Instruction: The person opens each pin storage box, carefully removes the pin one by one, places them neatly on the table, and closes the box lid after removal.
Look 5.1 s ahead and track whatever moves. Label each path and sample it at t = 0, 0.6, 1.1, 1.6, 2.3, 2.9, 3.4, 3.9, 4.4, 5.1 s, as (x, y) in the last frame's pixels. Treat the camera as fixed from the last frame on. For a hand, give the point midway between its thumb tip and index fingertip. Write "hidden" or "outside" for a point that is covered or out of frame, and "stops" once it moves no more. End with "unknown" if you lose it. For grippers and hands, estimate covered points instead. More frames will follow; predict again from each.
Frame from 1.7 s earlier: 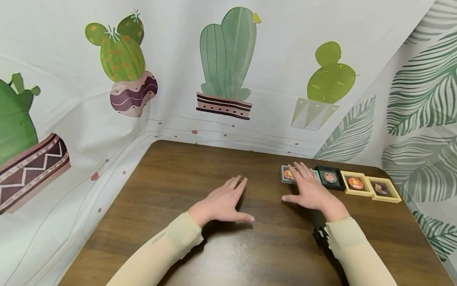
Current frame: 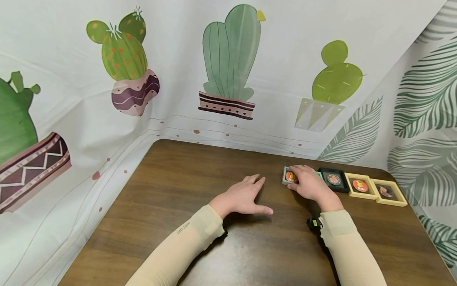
grey square pin box with clear hinged lid: (291, 176) (283, 180) (269, 188) (256, 199) (248, 208) (247, 212) (247, 214) stops
round orange pin with yellow figure: (291, 176) (284, 180) (269, 188) (256, 199) (249, 208) (247, 212) (247, 214) stops
left hand: (263, 192) (259, 193) (244, 192) (238, 198) (235, 210) (233, 214) (232, 216) (233, 218) stops
right hand: (284, 175) (275, 180) (261, 187) (248, 200) (244, 210) (245, 210) (246, 215) stops

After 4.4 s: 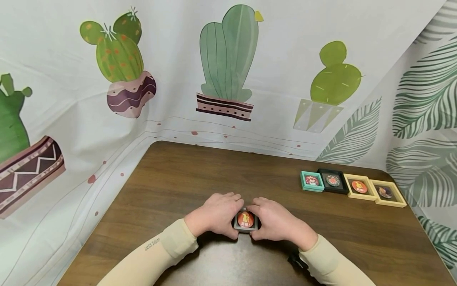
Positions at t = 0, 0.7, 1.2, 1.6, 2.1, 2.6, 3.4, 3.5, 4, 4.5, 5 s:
left hand: (232, 221) (231, 223) (231, 223) (231, 223) (232, 220) (236, 213) stops
right hand: (245, 221) (244, 218) (244, 214) (246, 210) (247, 203) (248, 200) (247, 199) (247, 203) (248, 211) stops

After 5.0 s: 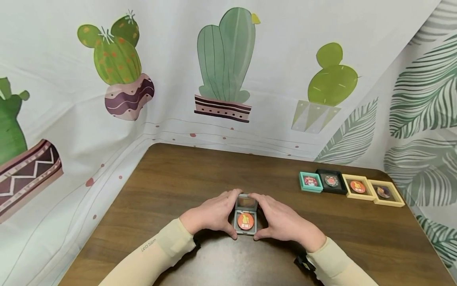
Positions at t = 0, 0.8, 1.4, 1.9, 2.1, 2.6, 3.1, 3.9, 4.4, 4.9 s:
left hand: (235, 213) (234, 187) (239, 212) (237, 219) (238, 221) (240, 222) (241, 222) (240, 223) (239, 223) (231, 221)

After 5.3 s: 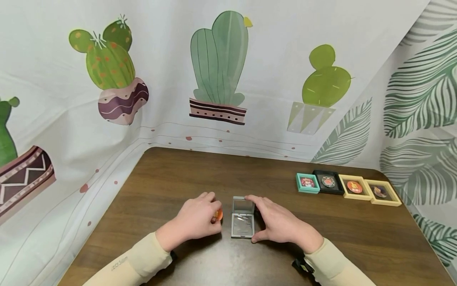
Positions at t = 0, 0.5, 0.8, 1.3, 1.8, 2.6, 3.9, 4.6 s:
round orange pin with yellow figure: (217, 215) (194, 190) (181, 178) (163, 166) (156, 161) (151, 160) stops
left hand: (210, 218) (190, 192) (177, 180) (161, 168) (153, 162) (150, 160) (151, 158) (191, 156)

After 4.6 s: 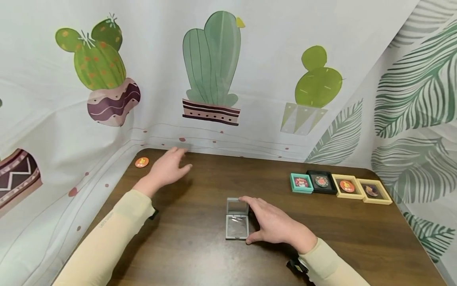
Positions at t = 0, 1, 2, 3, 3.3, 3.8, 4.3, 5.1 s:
left hand: (185, 158) (225, 199) (227, 203) (228, 220) (227, 221) (227, 225) (227, 227) (226, 229)

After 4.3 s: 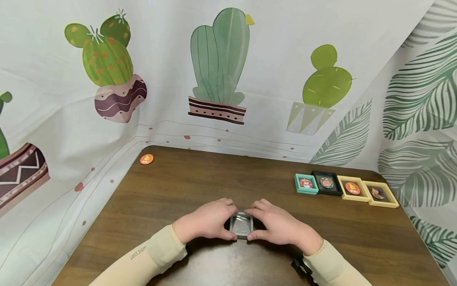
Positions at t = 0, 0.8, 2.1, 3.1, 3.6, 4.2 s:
right hand: (241, 223) (240, 224) (241, 223) (275, 186) (288, 179) (291, 178)

